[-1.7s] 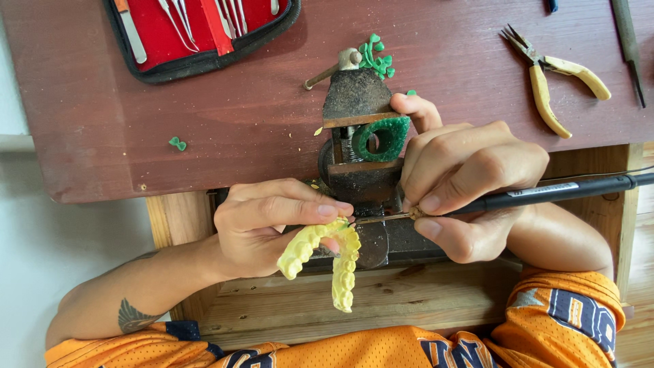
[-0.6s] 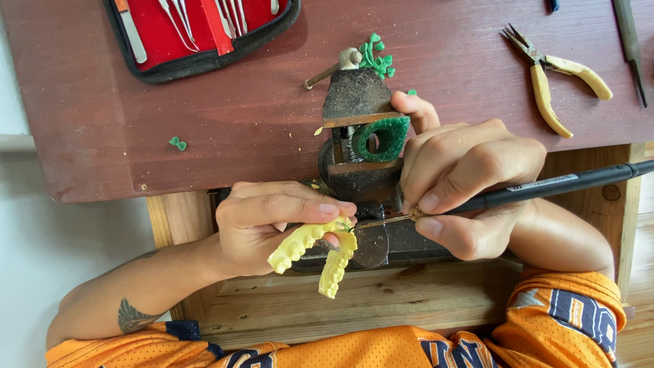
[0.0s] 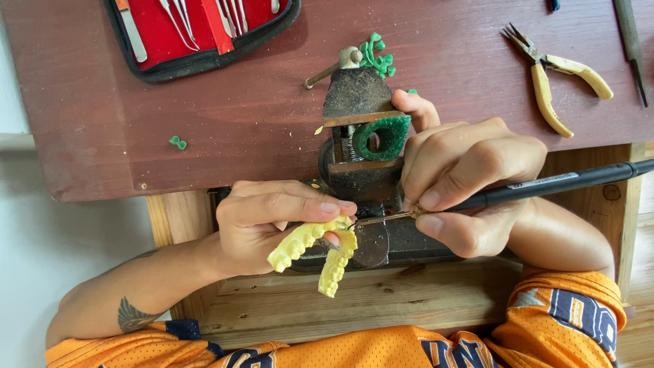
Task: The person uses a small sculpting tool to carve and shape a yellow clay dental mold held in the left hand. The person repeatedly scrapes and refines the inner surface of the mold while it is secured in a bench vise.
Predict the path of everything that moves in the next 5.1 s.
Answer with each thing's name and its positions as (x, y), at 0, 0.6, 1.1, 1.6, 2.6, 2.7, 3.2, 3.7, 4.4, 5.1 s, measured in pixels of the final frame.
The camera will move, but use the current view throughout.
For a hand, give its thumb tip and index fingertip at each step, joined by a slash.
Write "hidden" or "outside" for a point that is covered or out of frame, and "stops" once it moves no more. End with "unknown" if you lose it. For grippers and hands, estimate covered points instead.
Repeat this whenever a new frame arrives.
yellow dental mold: (322, 243) (322, 243) (322, 243) (323, 244) (329, 241) (329, 241) (330, 241) (329, 241) (313, 224) (281, 219)
black corded wax sculpting pen: (514, 191) (513, 192) (513, 192) (512, 192) (510, 189) (510, 190) (511, 192) (511, 189) (524, 143) (523, 98)
left hand: (336, 239)/(334, 213) (335, 239)/(335, 213) (336, 239)/(334, 213) (338, 240)/(335, 214) (338, 250)/(335, 207) (337, 250)/(336, 208) (337, 250)/(335, 206) (337, 249)/(335, 206) (320, 232)/(332, 190) (297, 222)/(294, 182)
right hand: (422, 214)/(439, 206) (414, 213)/(432, 207) (418, 215)/(435, 208) (416, 216)/(435, 210) (421, 216)/(437, 206) (420, 214)/(436, 207) (416, 216)/(436, 207) (419, 213)/(437, 204) (483, 171)/(495, 145) (488, 118)/(499, 96)

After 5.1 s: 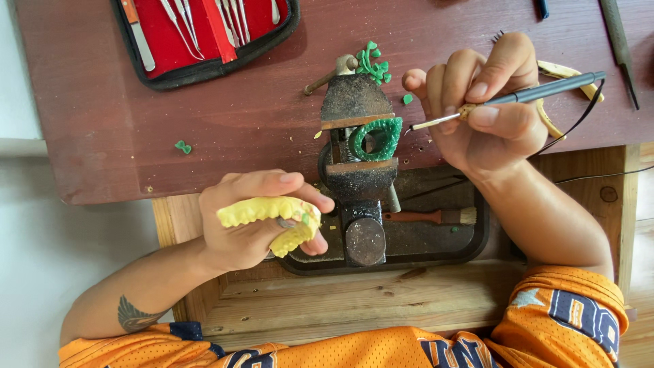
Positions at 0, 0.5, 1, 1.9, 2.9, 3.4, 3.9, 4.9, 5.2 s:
yellow dental mold: (280, 217) (332, 247) (330, 250) (348, 255) (333, 232) stops
black corded wax sculpting pen: (508, 100) (506, 99) (504, 99) (504, 99) (504, 99) (509, 101) (507, 211) (496, 208) (496, 207)
left hand: (296, 221)/(293, 181) (321, 239)/(312, 219) (305, 239)/(308, 231) (329, 245)/(338, 245) (333, 252)/(331, 226) (336, 251)/(326, 219) (331, 247)/(330, 216) stops
right hand: (475, 119)/(485, 98) (468, 118)/(483, 95) (469, 117)/(484, 94) (469, 117)/(483, 94) (470, 115)/(482, 95) (476, 120)/(489, 98) (420, 227)/(433, 222) (407, 225)/(425, 221) (410, 222)/(428, 218)

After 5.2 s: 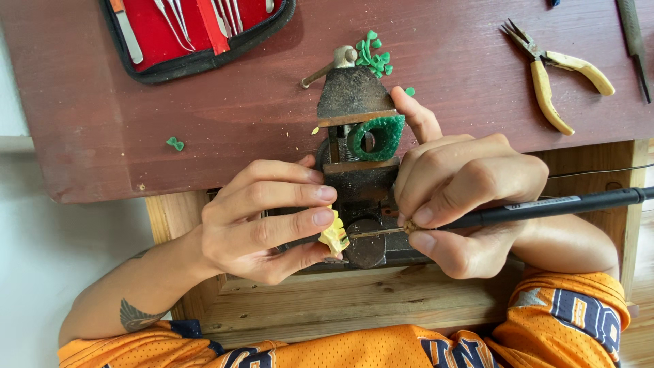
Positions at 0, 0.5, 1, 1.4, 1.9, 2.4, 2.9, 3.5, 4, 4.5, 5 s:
black corded wax sculpting pen: (506, 213) (511, 206) (508, 212) (506, 211) (510, 206) (508, 205) (509, 204) (509, 200) (519, 194) (514, 100) (516, 94)
right hand: (413, 227)/(431, 223) (425, 222)/(435, 218) (414, 225)/(432, 222) (415, 225)/(432, 221) (420, 223)/(436, 218) (420, 224)/(434, 218) (417, 221)/(432, 219) (416, 217)/(433, 213) (426, 218)/(444, 211) (482, 124)/(497, 93) (480, 117)/(495, 88)

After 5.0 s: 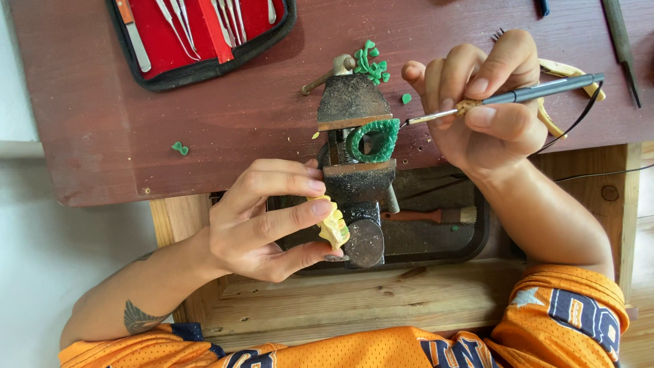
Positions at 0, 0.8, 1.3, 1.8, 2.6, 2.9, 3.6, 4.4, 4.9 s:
black corded wax sculpting pen: (505, 98) (504, 98) (504, 98) (502, 98) (502, 97) (502, 98) (505, 200) (508, 200) (502, 200)
right hand: (471, 120)/(485, 93) (470, 117)/(485, 94) (474, 119)/(486, 93) (470, 119)/(486, 93) (469, 118)/(484, 95) (469, 118)/(484, 94) (422, 219)/(436, 213) (411, 228)/(432, 221) (399, 223)/(422, 221)

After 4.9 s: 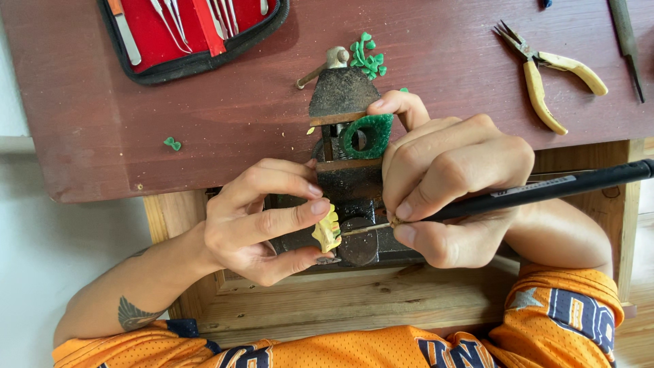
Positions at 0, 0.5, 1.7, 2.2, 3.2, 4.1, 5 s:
black corded wax sculpting pen: (498, 199) (494, 201) (495, 199) (497, 196) (515, 178) (521, 92) (514, 88)
right hand: (392, 223)/(415, 220) (391, 224)/(414, 221) (391, 224)/(414, 221) (394, 223)/(419, 217) (415, 216)/(435, 203) (472, 116)/(493, 89) (476, 106)/(494, 77)

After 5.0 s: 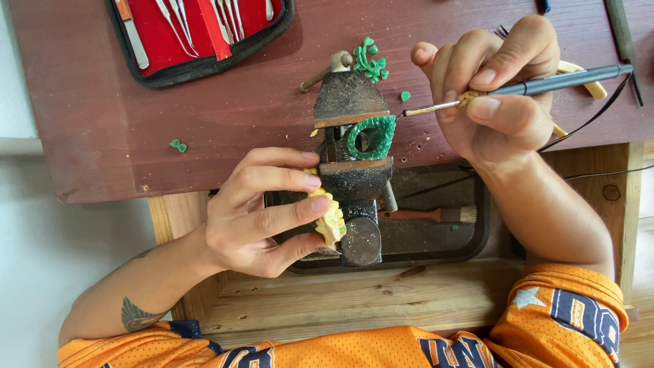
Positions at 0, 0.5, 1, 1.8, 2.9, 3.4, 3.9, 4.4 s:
black corded wax sculpting pen: (514, 91) (514, 90) (514, 90) (513, 88) (511, 90) (511, 87) (512, 88) (527, 108)
right hand: (477, 108)/(494, 81) (476, 110)/(497, 83) (475, 108)/(495, 81) (477, 107)/(494, 82) (473, 106)/(492, 83) (474, 105)/(493, 81) (476, 105)/(495, 81) (478, 131)/(497, 105)

